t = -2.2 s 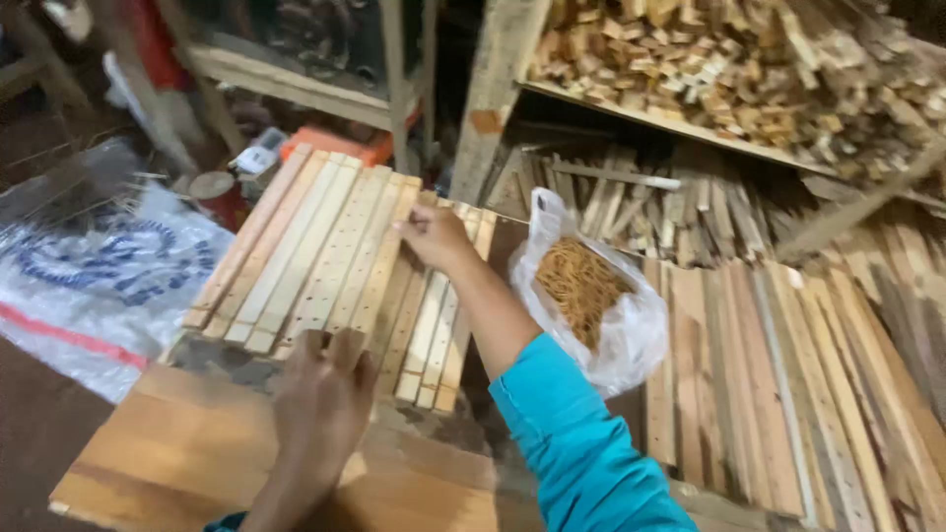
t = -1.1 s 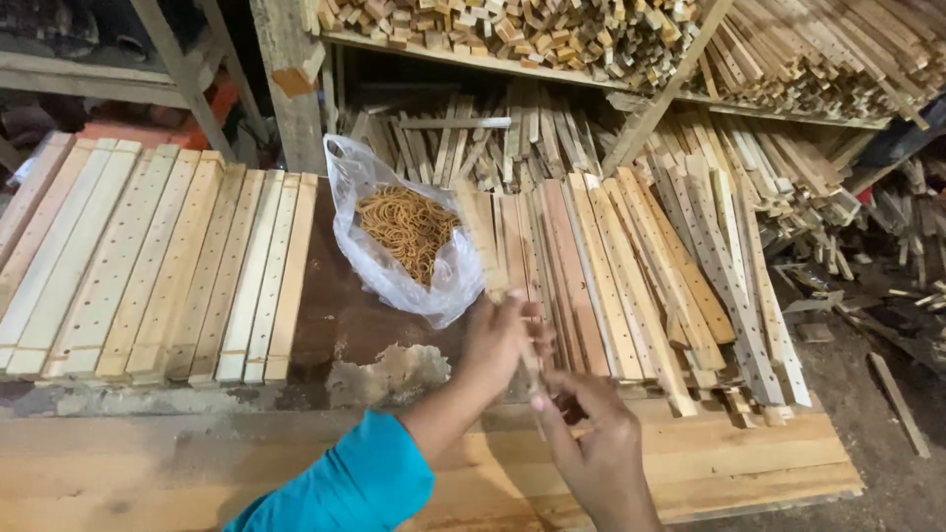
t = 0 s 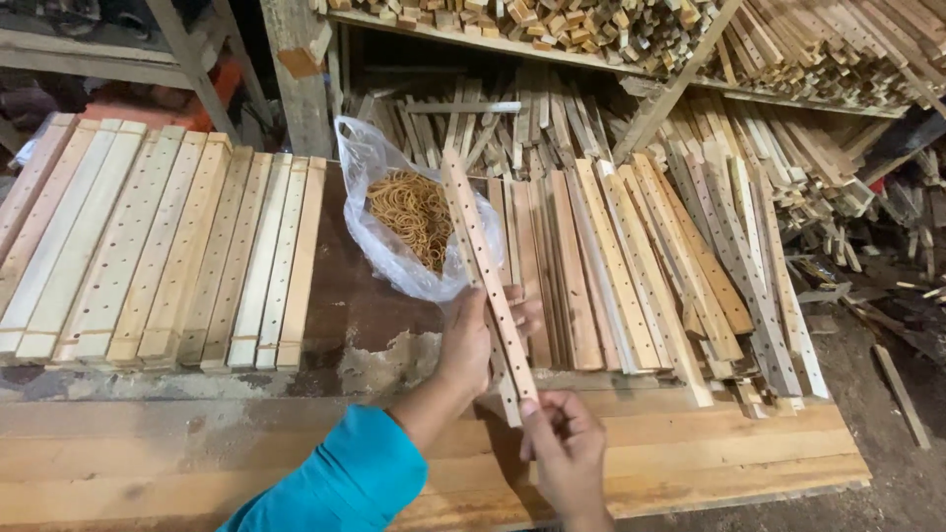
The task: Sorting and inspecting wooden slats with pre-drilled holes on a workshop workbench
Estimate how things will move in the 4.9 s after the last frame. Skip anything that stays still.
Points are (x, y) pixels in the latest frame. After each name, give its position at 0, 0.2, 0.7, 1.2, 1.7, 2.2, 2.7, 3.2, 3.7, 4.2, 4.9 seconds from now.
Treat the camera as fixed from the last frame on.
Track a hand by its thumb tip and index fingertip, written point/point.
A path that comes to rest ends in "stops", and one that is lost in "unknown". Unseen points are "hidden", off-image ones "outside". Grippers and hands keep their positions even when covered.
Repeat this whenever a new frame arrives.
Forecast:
pair of drilled wooden slats: (488, 288) (478, 275) (452, 284) (451, 285) (402, 325) (418, 341) (425, 352) (411, 335) (414, 322) (419, 318) (424, 323)
left hand: (479, 286)/(503, 289) (482, 272)/(492, 276) (466, 242)/(470, 253) (452, 244)/(470, 261) (396, 269)/(411, 282) (416, 269)/(430, 296) (438, 282)/(447, 301) (416, 264)/(422, 291) (412, 268)/(419, 297) (423, 266)/(429, 296) (431, 271)/(434, 297)
right hand: (526, 407)/(522, 408) (511, 406)/(509, 411) (478, 435)/(484, 382) (469, 434)/(481, 384) (440, 225)/(436, 226) (439, 188)/(442, 174) (425, 192)/(429, 181) (462, 169)/(462, 207) (433, 173)/(425, 146) (411, 168)/(413, 158) (427, 188)/(420, 184)

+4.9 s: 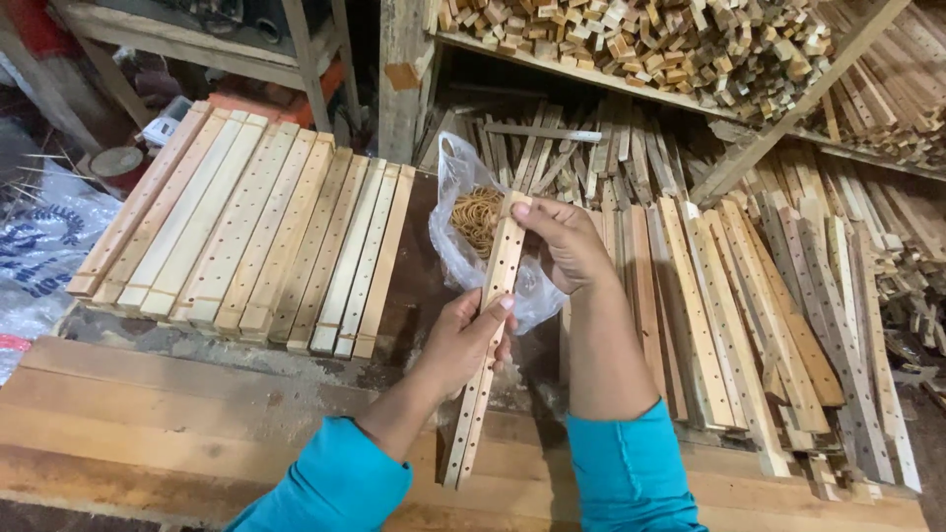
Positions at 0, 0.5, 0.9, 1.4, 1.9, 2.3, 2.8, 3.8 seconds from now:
pair of drilled wooden slats: (488, 340) (433, 256) (370, 274) (433, 340) (448, 356) (447, 357) (451, 360) (456, 359)
left hand: (515, 293)/(513, 319) (325, 239)/(459, 226) (299, 230)/(321, 221) (414, 248)/(439, 265) (462, 258)/(467, 278) (478, 287)/(470, 284) (478, 302)/(471, 300) (453, 257)/(475, 293)
right hand: (519, 213)/(512, 207) (579, 220)/(570, 212) (506, 345)/(507, 336) (484, 277)/(486, 272) (519, 233)/(510, 232) (490, 277)/(484, 274) (479, 288)/(476, 272) (459, 224)/(458, 212)

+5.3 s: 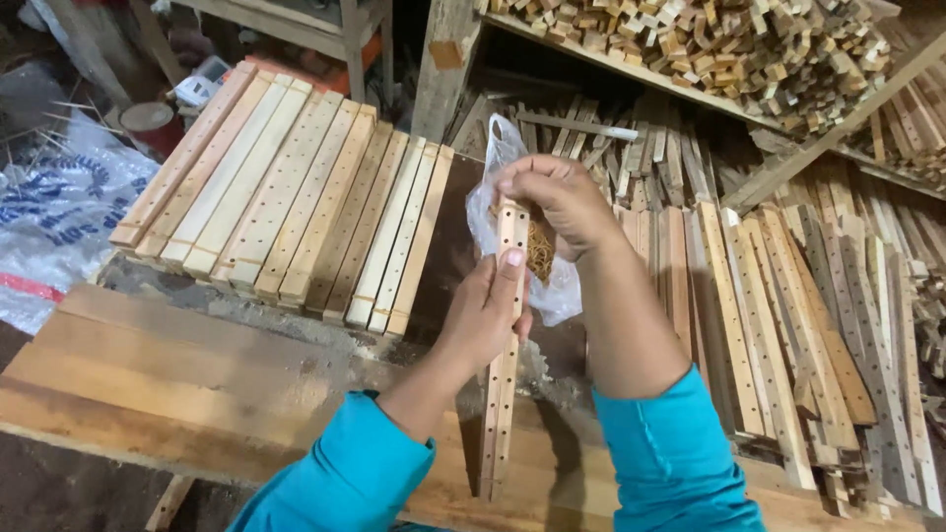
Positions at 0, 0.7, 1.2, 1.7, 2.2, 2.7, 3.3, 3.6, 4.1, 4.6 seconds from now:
pair of drilled wooden slats: (503, 347) (515, 342) (482, 288) (470, 276) (419, 262) (350, 206) stops
pair of drilled wooden slats: hidden hidden hidden hidden hidden (632, 298) (632, 298) (632, 298) (637, 316) (602, 317)
left hand: (514, 248)/(528, 292) (537, 284)/(536, 280) (447, 394)/(440, 347) (439, 382)/(419, 335) (434, 361)/(381, 307) (333, 302)/(320, 282) (346, 297)/(315, 264) (515, 361)/(518, 366) (666, 368)/(644, 383) (601, 333)/(608, 329)
right hand: (502, 184)/(498, 179) (514, 226)/(521, 230) (540, 178)/(534, 160) (527, 180)/(492, 182) (421, 229)/(441, 206) (355, 167)/(395, 179) (397, 237)/(408, 201) (640, 356)/(675, 338) (643, 413)/(638, 396) (671, 399)/(684, 387)

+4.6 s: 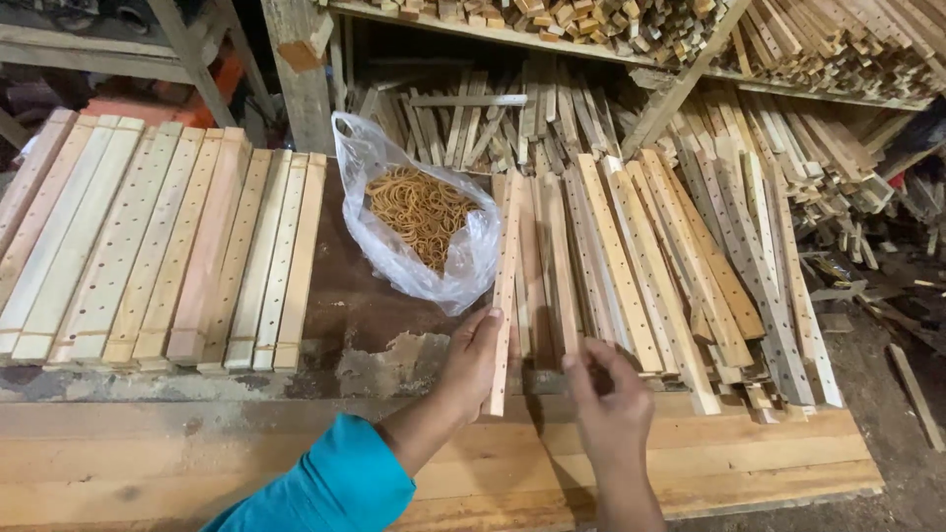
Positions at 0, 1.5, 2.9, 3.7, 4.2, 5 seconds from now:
pair of drilled wooden slats: (506, 293) (516, 266) (377, 329) (398, 343) (404, 346) (418, 374)
left hand: (495, 312)/(508, 305) (518, 325)/(515, 293) (349, 244)/(371, 267) (402, 276)/(392, 281) (408, 278)/(402, 292) (419, 275)/(437, 308)
right hand: (570, 361)/(587, 344) (512, 408)/(528, 390) (423, 411)/(420, 390) (408, 272)/(409, 278) (416, 267)/(423, 279) (403, 216)/(404, 214)

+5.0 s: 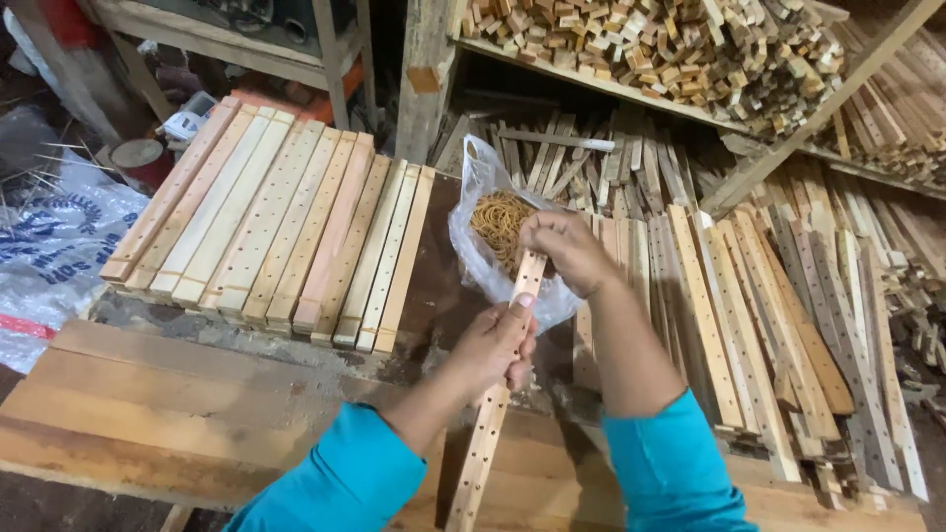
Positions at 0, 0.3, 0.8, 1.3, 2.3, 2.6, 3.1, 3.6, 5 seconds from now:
pair of drilled wooden slats: (497, 387) (486, 360) (493, 367) (495, 374) (503, 387) (497, 396) (459, 250) (470, 297) (496, 358)
left hand: (527, 294)/(534, 328) (490, 264)/(506, 297) (505, 277)/(517, 312) (515, 289)/(522, 322) (533, 296)/(539, 329) (543, 306)/(550, 341) (379, 231)/(496, 226) (436, 249)/(472, 258) (517, 291)/(524, 309)
right hand: (521, 238)/(519, 237) (578, 211)/(584, 256) (517, 214)/(516, 207) (508, 247)/(502, 223) (528, 252)/(519, 226) (558, 252)/(542, 238) (612, 280)/(600, 275) (541, 444)/(555, 410) (570, 223)/(572, 197)

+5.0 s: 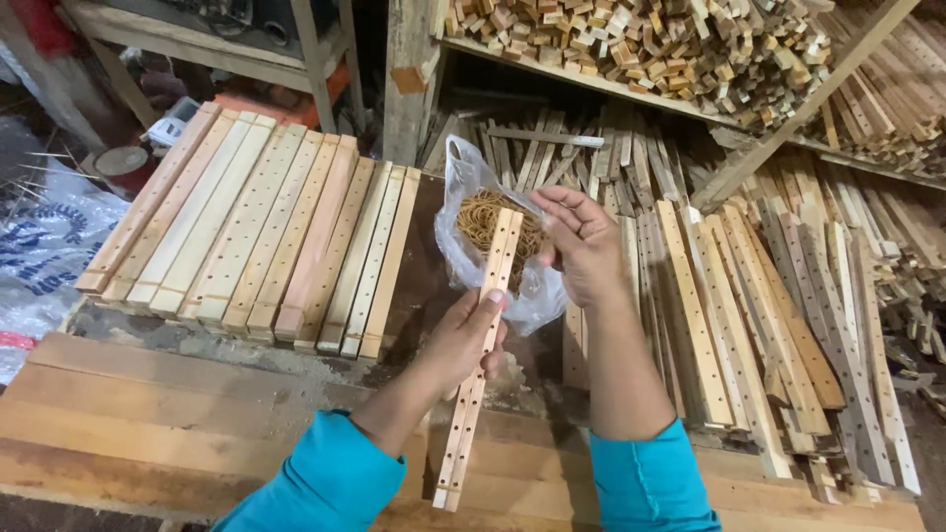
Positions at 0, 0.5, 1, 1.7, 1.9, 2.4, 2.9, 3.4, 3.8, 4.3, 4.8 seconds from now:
pair of drilled wooden slats: (477, 359) (482, 368) (474, 349) (482, 356) (475, 357) (461, 357) (432, 305) (339, 248) (327, 245) (329, 241) (342, 245)
left hand: (496, 291)/(505, 309) (511, 300)/(516, 321) (484, 278)/(497, 294) (505, 297)/(517, 312) (487, 280)/(517, 302) (469, 274)/(505, 303) (422, 256)/(455, 280) (345, 348)/(300, 310) (310, 348)/(295, 323) (317, 344)/(301, 327) (455, 379)/(454, 363)
right hand: (548, 220)/(549, 193) (520, 227)/(516, 212) (594, 198)/(590, 231) (519, 204)/(516, 197) (523, 205)/(490, 194) (511, 218)/(497, 208) (445, 218)/(449, 213) (352, 187)/(370, 197) (344, 186)/(365, 211) (338, 210)/(360, 188) (571, 371)/(597, 347)

